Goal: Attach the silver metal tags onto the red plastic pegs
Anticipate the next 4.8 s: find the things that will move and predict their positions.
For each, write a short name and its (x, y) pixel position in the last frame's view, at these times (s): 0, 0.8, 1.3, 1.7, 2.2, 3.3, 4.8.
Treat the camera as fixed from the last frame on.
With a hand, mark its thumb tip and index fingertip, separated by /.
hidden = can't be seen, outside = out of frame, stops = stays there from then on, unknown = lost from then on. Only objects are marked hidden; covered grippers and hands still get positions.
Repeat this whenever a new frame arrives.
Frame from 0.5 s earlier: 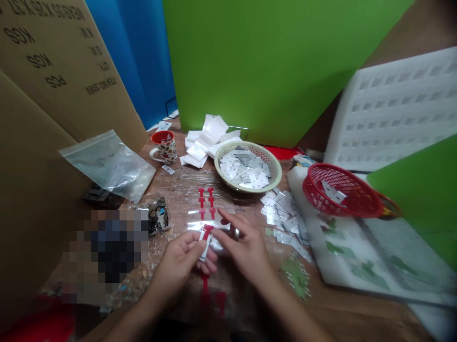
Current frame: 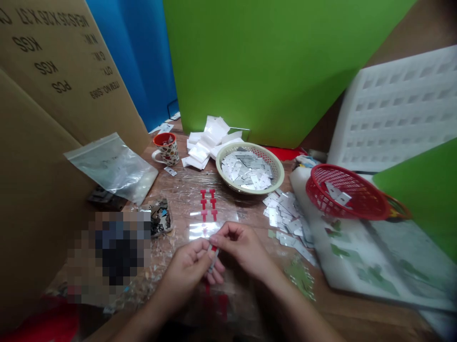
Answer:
silver-white tag with red peg: (213, 255) (336, 190) hidden hidden hidden hidden hidden
small silver-white tag: (171, 171) (179, 169) (183, 167) (192, 243) (194, 242) (194, 240) (216, 266)
left hand: (219, 249)/(219, 260) (184, 177)/(183, 172) (189, 175)/(185, 177) (196, 225)/(192, 230) (197, 224)/(195, 227) (197, 226)/(197, 224) (221, 268)/(231, 247)
right hand: (211, 237)/(218, 242) (360, 194)/(345, 190) (211, 227)/(207, 227) (212, 226)/(205, 220) (209, 224)/(206, 222) (208, 226)/(204, 230) (219, 249)/(217, 249)

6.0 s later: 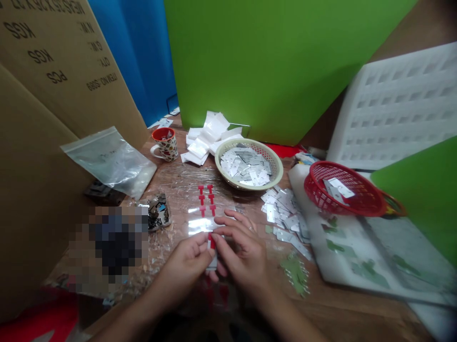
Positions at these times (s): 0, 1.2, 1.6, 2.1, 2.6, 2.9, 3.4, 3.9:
small silver-white tag: (211, 255) (221, 254) (249, 248) (360, 183) hidden hidden hidden hidden
left hand: (222, 247)/(229, 242) (227, 256)/(229, 263) (257, 251)/(251, 269) (243, 234)/(243, 228) (215, 251)/(224, 231) (213, 246)/(221, 227) (206, 242)/(216, 225) (211, 251)/(215, 225)
right hand: (219, 235)/(214, 236) (217, 244)/(215, 242) (254, 238)/(249, 245) (360, 198)/(342, 191) (252, 179)/(247, 178) (251, 183)/(245, 179) (256, 189)/(249, 193) (246, 266)/(240, 248)

